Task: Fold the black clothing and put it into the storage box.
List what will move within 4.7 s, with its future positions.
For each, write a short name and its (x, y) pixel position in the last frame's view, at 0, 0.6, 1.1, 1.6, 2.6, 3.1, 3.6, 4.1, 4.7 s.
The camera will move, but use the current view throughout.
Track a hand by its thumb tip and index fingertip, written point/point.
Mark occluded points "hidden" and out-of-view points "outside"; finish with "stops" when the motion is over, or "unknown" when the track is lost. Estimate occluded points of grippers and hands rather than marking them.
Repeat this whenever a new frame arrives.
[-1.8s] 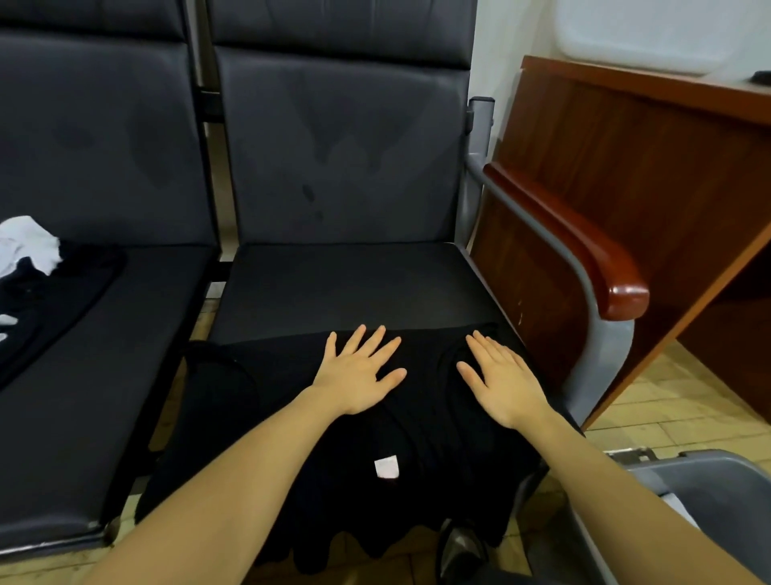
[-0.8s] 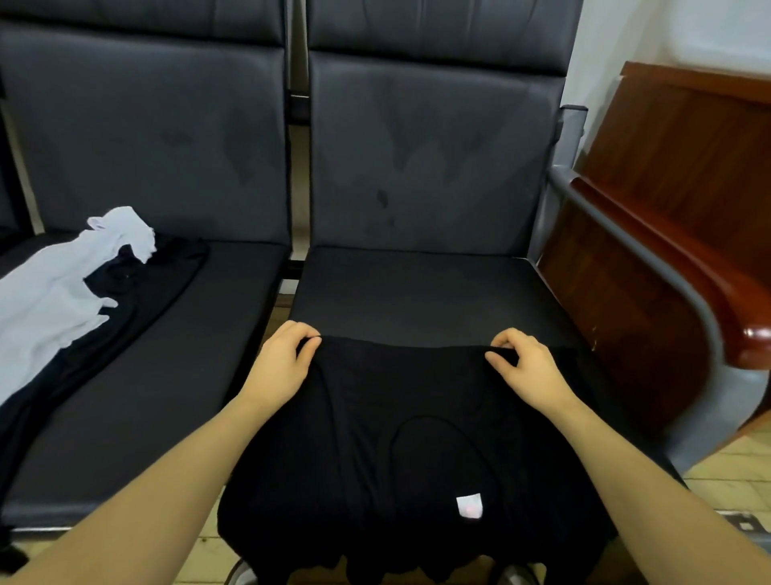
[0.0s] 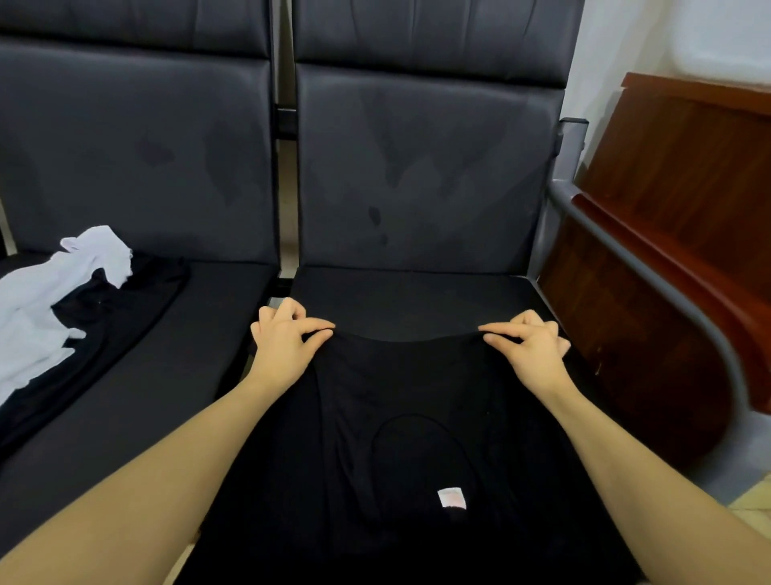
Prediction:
black sleeveless top: (412, 458) (413, 385) (416, 463) (407, 501) (407, 501) (407, 501) (400, 503) (446, 515) (483, 518)
left hand: (329, 326)/(332, 320) (334, 224)/(329, 224) (288, 356)/(279, 362) (386, 468)/(371, 419) (343, 473)/(335, 420) (309, 414)/(290, 375) (282, 406)/(284, 361) (300, 388)/(300, 338) (486, 408)/(489, 362)
right hand: (485, 331)/(477, 326) (508, 255)/(501, 244) (519, 411)/(513, 409) (468, 458)/(471, 414) (401, 463)/(407, 413) (423, 424)/(426, 394) (393, 448)/(391, 401) (351, 436)/(346, 407) (507, 445)/(504, 419)

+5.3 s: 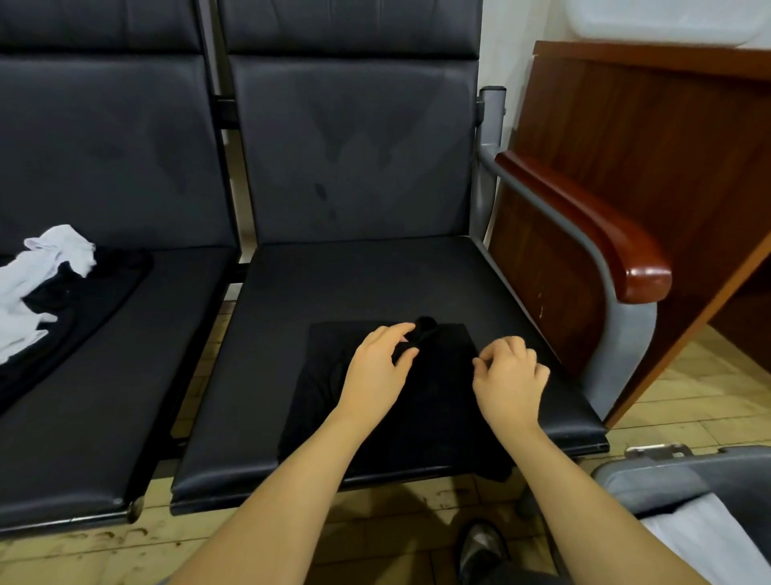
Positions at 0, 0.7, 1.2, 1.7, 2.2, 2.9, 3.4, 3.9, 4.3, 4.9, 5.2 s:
black sleeveless top: (416, 404) (430, 402) (391, 396) (394, 385) (392, 378) (383, 380) (395, 378) (395, 378) (391, 374) (395, 379) (394, 384)
left hand: (415, 346)/(413, 318) (453, 325)/(448, 293) (368, 360)/(372, 332) (363, 346)/(364, 317) (352, 338)/(346, 310) (357, 396)/(354, 351) (380, 424)/(393, 395) (358, 419)/(370, 401) (369, 401)/(371, 384) (352, 391)/(361, 381) (348, 429)/(357, 423)
right hand: (478, 354)/(482, 351) (486, 337)/(482, 328) (404, 341)/(404, 323) (435, 318)/(437, 306) (418, 321)/(417, 316) (384, 340)/(376, 336) (489, 344)/(483, 336) (436, 404)/(433, 366) (438, 396)/(433, 375) (467, 401)/(453, 385) (468, 420)/(458, 401)

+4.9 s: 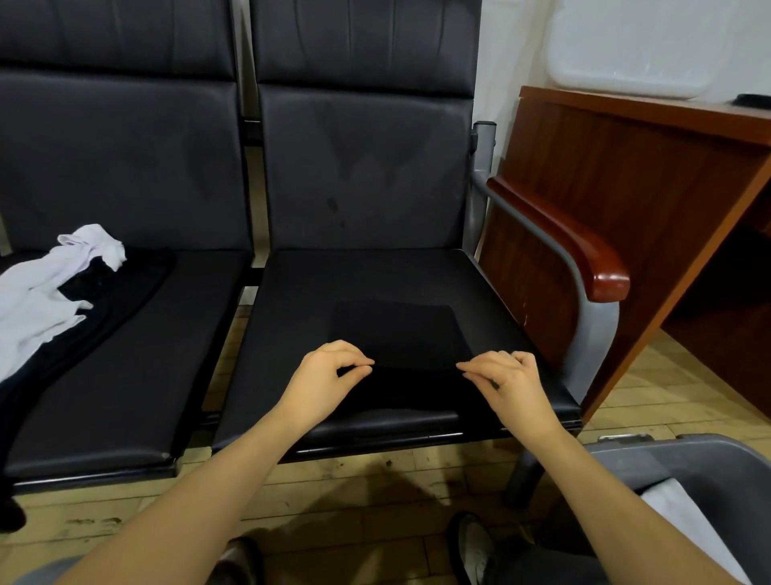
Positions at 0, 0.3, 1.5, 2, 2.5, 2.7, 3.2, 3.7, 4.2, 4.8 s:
black sleeveless top: (406, 356) (407, 358) (405, 358) (406, 359) (404, 362) (406, 360) (400, 358) (415, 350) (626, 359) outside
left hand: (369, 368)/(376, 360) (367, 396)/(372, 395) (338, 382)/(343, 372) (342, 398)/(349, 379) (358, 377)/(346, 378) (357, 340)/(352, 328) (353, 329)/(348, 298) (365, 296)/(373, 275) (552, 278)/(574, 261) (713, 487)/(743, 483)
right hand: (464, 378)/(453, 365) (466, 390)/(457, 377) (488, 361)/(485, 352) (500, 381)/(491, 371) (482, 385)/(480, 384) (467, 342)/(467, 343) (436, 340)/(442, 312) (469, 318)/(456, 298) (721, 336)/(705, 305) outside

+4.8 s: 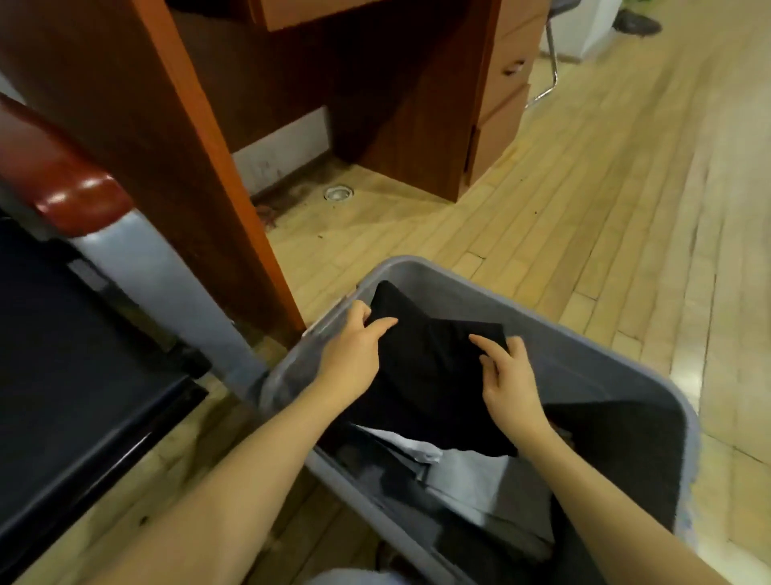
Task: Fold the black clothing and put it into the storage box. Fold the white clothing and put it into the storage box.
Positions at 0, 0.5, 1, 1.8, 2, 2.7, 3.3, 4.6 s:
black sleeveless top: (431, 380) (385, 390) (385, 390) (385, 390) (385, 390) hidden hidden hidden
left hand: (371, 332)/(391, 309) (405, 369)/(412, 342) (396, 348)/(394, 319) outside unknown
right hand: (486, 355)/(473, 331) (422, 387)/(425, 365) (432, 361)/(437, 339) outside/(17, 308) outside unknown

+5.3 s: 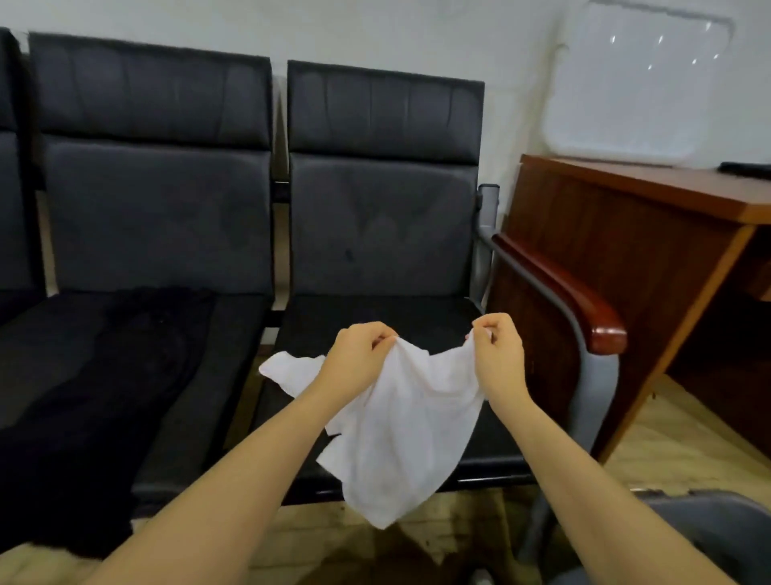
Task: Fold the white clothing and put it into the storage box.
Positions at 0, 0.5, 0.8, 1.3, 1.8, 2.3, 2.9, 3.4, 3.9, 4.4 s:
white top: (400, 420) (378, 437) (385, 429) (382, 433) (387, 421) (389, 425) (384, 429) (380, 416) (370, 422) (381, 419)
left hand: (389, 337)/(400, 341) (341, 403)/(345, 376) (339, 374)/(334, 376) (327, 385)/(323, 385) (318, 346)/(322, 346) (324, 341)/(328, 335) (302, 369)/(300, 363) (309, 330)/(313, 324) (299, 331)/(311, 325) (340, 332)/(342, 340)
right hand: (481, 329)/(473, 324) (396, 394)/(384, 376) (400, 365)/(386, 375) (375, 365)/(380, 356) (405, 335)/(399, 338) (398, 351)/(396, 334) (393, 343)/(385, 339) (400, 327)/(400, 312) (351, 332)/(349, 315) (370, 357)/(369, 328)

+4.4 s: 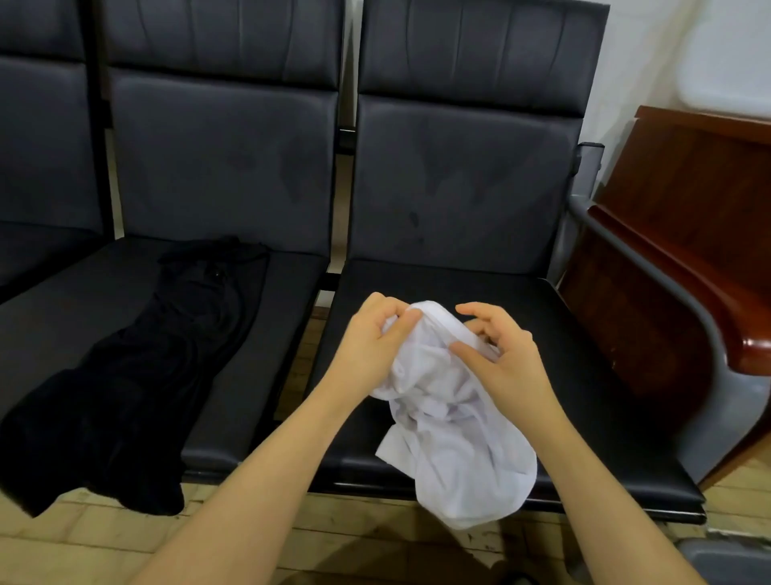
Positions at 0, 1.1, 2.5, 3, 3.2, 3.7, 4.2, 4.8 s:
white top: (452, 416) (463, 418) (458, 426) (469, 352) (480, 321) (508, 321) (482, 345) (491, 329)
left hand: (414, 309)/(416, 320) (441, 316)/(442, 328) (359, 308)/(367, 288) (363, 50)/(380, 38) outside outside/(301, 1) (274, 110)/(318, 72) (308, 93)/(306, 114)
right hand: (448, 344)/(453, 310) (488, 340)/(493, 314) (506, 315)/(494, 309) (702, 34)/(670, 16) outside outside (748, 156)/(739, 163) (731, 163)/(710, 171)

